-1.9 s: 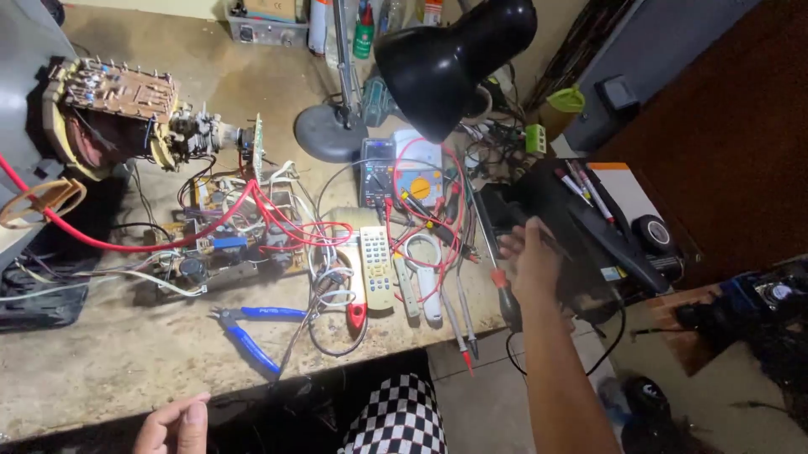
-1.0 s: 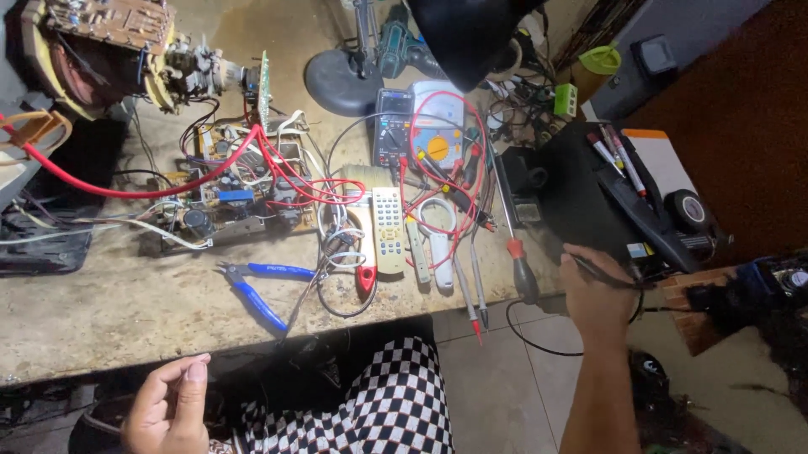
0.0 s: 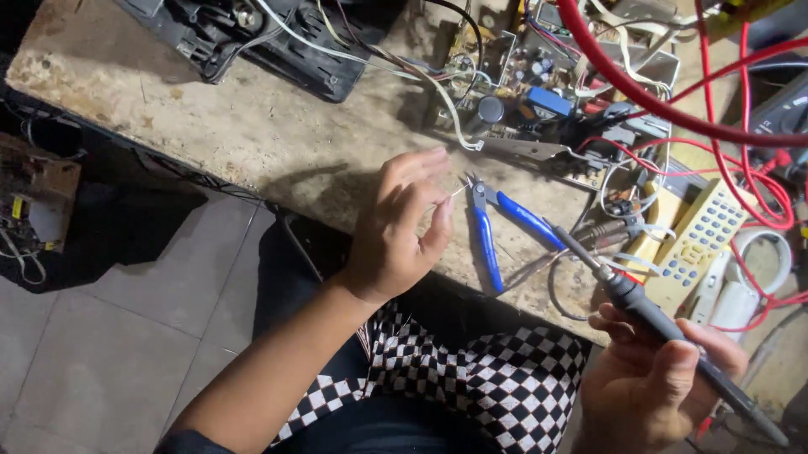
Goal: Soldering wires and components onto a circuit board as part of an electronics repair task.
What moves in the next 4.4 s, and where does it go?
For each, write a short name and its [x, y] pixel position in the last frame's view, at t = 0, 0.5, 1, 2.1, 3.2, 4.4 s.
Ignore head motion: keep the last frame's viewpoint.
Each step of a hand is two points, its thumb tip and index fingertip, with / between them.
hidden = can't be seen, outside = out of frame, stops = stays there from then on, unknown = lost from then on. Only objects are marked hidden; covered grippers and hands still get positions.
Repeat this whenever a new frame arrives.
soldering iron with dark grey handle: [656, 322] [606, 273] [608, 267] [587, 256] outside [733, 369]
pale ribbon cable with white connector: [441, 92] [445, 88] [445, 98] [444, 104] [425, 121] [444, 113]
short piece of solder wire: [454, 193] [463, 182] [470, 184] [467, 184] [456, 182] [466, 191]
left hand: [449, 202]/[443, 196] [460, 190]/[453, 192] [457, 195]/[455, 189] [455, 193]/[453, 198] [444, 189]/[442, 190] [460, 199]/[455, 197]
right hand: [684, 351]/[690, 331] [605, 290]/[627, 272] [628, 282]/[629, 269] [599, 262]/[603, 257] outside [771, 423]/[783, 376]

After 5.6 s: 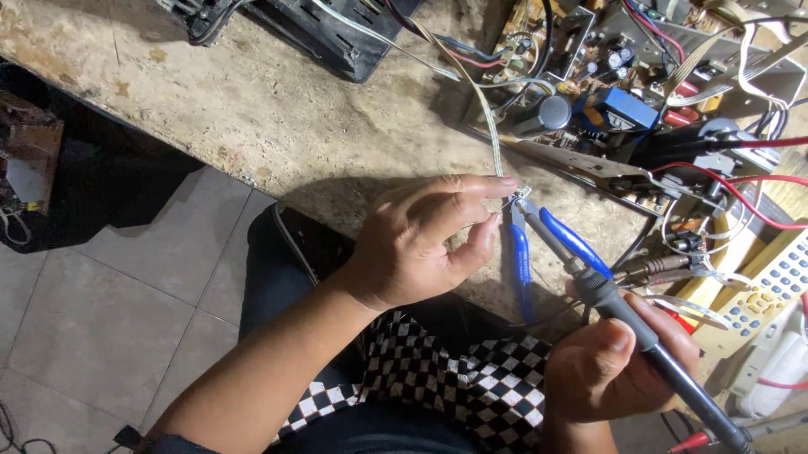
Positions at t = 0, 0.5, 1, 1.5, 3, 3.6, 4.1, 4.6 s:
soldering iron with dark grey handle: [625, 318] [623, 315] [623, 313] [623, 310] [622, 312] [695, 435] outside outside
pale ribbon cable with white connector: [484, 106] [484, 104] [481, 102] [482, 102] [482, 104] [495, 109] [504, 114] [504, 114]
left hand: [491, 212]/[485, 221] [489, 214]/[492, 214] [488, 213]/[489, 218] [490, 210]/[488, 217] [496, 208]/[489, 220] [495, 216]/[502, 209] [476, 201]/[464, 214] [427, 341]/[427, 339]
right hand: [623, 336]/[643, 313] [620, 327]/[640, 308] [621, 327]/[640, 308] [619, 325]/[641, 307] [617, 327]/[643, 308] outside/[727, 441] outside outside

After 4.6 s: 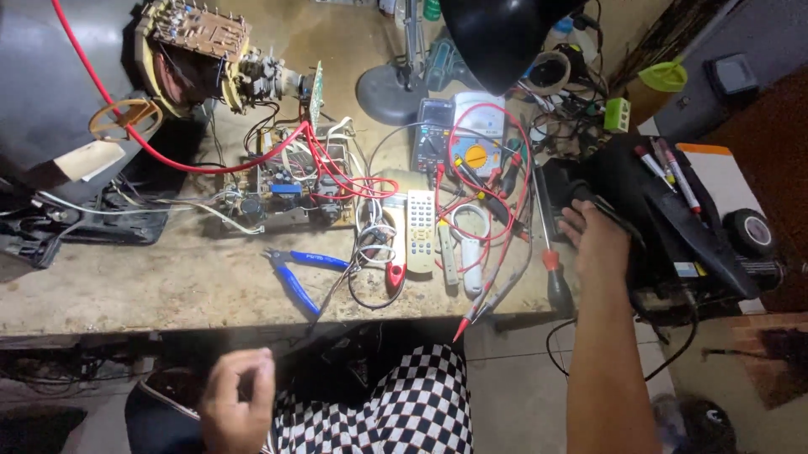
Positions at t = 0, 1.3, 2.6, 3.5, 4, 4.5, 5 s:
pale ribbon cable with white connector: [208, 211] [208, 211] [182, 225] [194, 234] [191, 238] stops
grey multimeter probe with black tip: [484, 306] [497, 301] hidden [283, 270] [288, 272] [287, 275] [289, 278]
left hand: [262, 362]/[265, 363] [229, 305]/[227, 301] [224, 262]/[241, 267] [231, 276]/[233, 285] [229, 278]/[233, 292] [229, 280]/[235, 293] [235, 282]/[217, 280]
right hand: [586, 205]/[578, 205] [492, 301]/[499, 313] [533, 298]/[529, 332] [276, 291]/[286, 272] [274, 294]/[297, 275] [271, 297]/[296, 275] [278, 297]/[295, 280]

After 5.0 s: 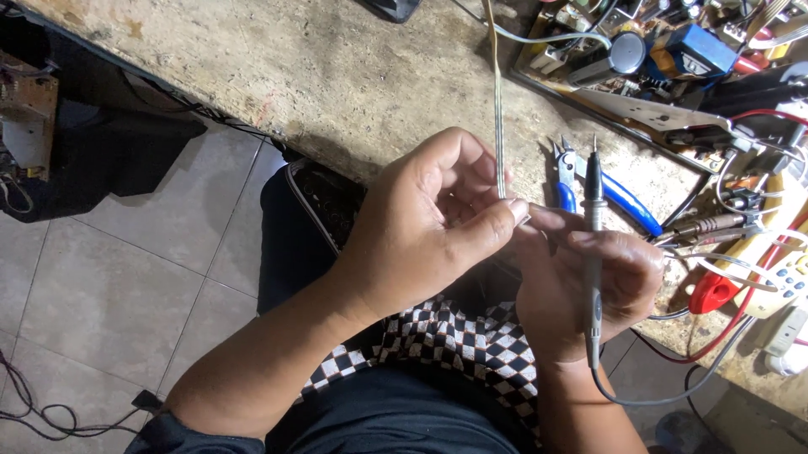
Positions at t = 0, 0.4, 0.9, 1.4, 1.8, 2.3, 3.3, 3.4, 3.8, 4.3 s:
pale ribbon cable with white connector: [497, 101] [497, 101] [511, 105] [498, 98] [480, 98] [483, 97] [483, 89] stops
grey multimeter probe with black tip: [593, 250] [601, 249] [599, 246] [561, 233] [556, 229] [604, 283] [537, 302] [537, 300] [541, 304] [567, 298]
left hand: [516, 213]/[492, 194] [520, 207]/[498, 189] [511, 201]/[503, 135] [492, 184]/[487, 177] [484, 164]/[480, 180] [483, 182]/[473, 190] [465, 178]/[458, 197] [466, 179]/[459, 199] [465, 175]/[459, 200] [475, 177]/[451, 200]
right hand: [522, 232]/[593, 251] [522, 230]/[606, 250] [522, 230]/[603, 249] [499, 214]/[554, 218] [500, 203]/[532, 205] [589, 281]/[613, 230] [501, 256]/[519, 253] [502, 257]/[518, 253] [501, 255]/[518, 249] [520, 251]/[538, 243]

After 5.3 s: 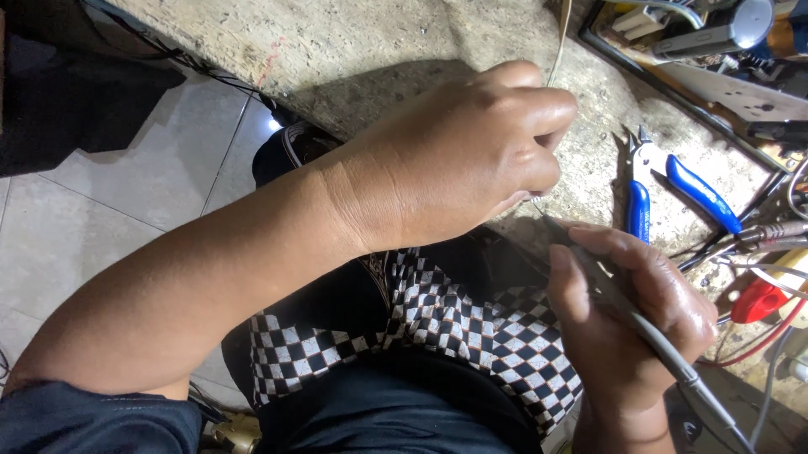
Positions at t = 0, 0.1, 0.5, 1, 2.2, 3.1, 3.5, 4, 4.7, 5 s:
pale ribbon cable with white connector: [559, 50] [558, 51] [556, 52] [556, 52] [557, 53] [573, 47] [575, 47] [589, 51] [590, 88] [598, 85]
grey multimeter probe with black tip: [635, 320] [637, 319] [651, 313] [658, 319] [614, 329] [606, 268] [630, 277] [632, 275] [631, 271] [639, 275]
left hand: [527, 163]/[496, 188] [523, 162]/[494, 187] [520, 167]/[491, 190] [520, 158]/[497, 185] [525, 168]/[494, 188] [557, 166]/[550, 180] [548, 153]/[543, 187] [574, 179]/[587, 174] [552, 208]/[549, 118] [561, 214]/[554, 106]
right hand: [559, 248]/[580, 240] [562, 245]/[579, 239] [559, 241]/[579, 222] [558, 245]/[575, 227] [548, 257]/[561, 264] [540, 207]/[567, 215] [553, 220]/[612, 237] [564, 216]/[601, 229] [561, 209]/[601, 230] [567, 214]/[614, 234]

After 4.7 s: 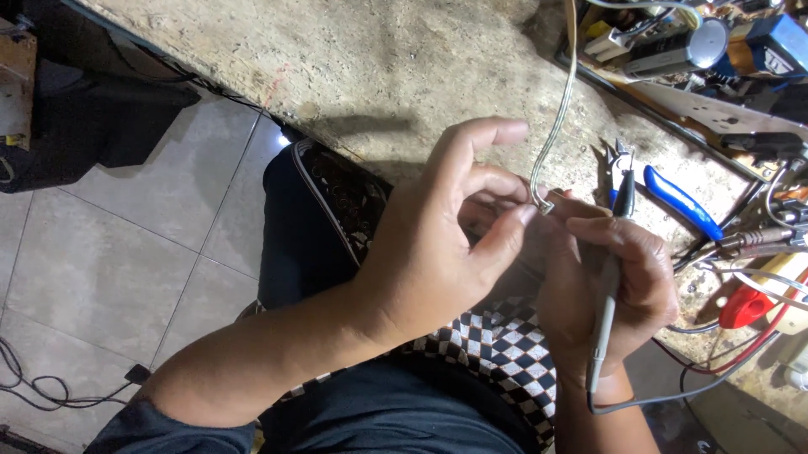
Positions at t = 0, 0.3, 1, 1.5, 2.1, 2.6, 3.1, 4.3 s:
pale ribbon cable with white connector: [563, 107] [570, 104] [576, 88] [576, 61] [594, 76] [599, 73] [612, 79] [588, 62]
grey multimeter probe with black tip: [611, 277] [618, 281] [661, 289] [662, 299] [697, 260] [687, 282] [678, 273] hidden
short piece of solder wire: hidden hidden hidden [556, 225] [590, 208] hidden hidden hidden
left hand: [530, 217]/[523, 135] [538, 223]/[528, 124] [574, 191]/[590, 172] [565, 184]/[594, 171] [571, 203]/[592, 185] [594, 207]/[606, 188] [596, 224]/[599, 188] [569, 175]/[554, 121]
right hand: [546, 219]/[581, 238] [551, 223]/[593, 242] [578, 210]/[621, 250] [632, 226]/[624, 257] [620, 210]/[670, 215] [599, 215]/[689, 236] [607, 216]/[654, 224] [583, 232]/[620, 225]

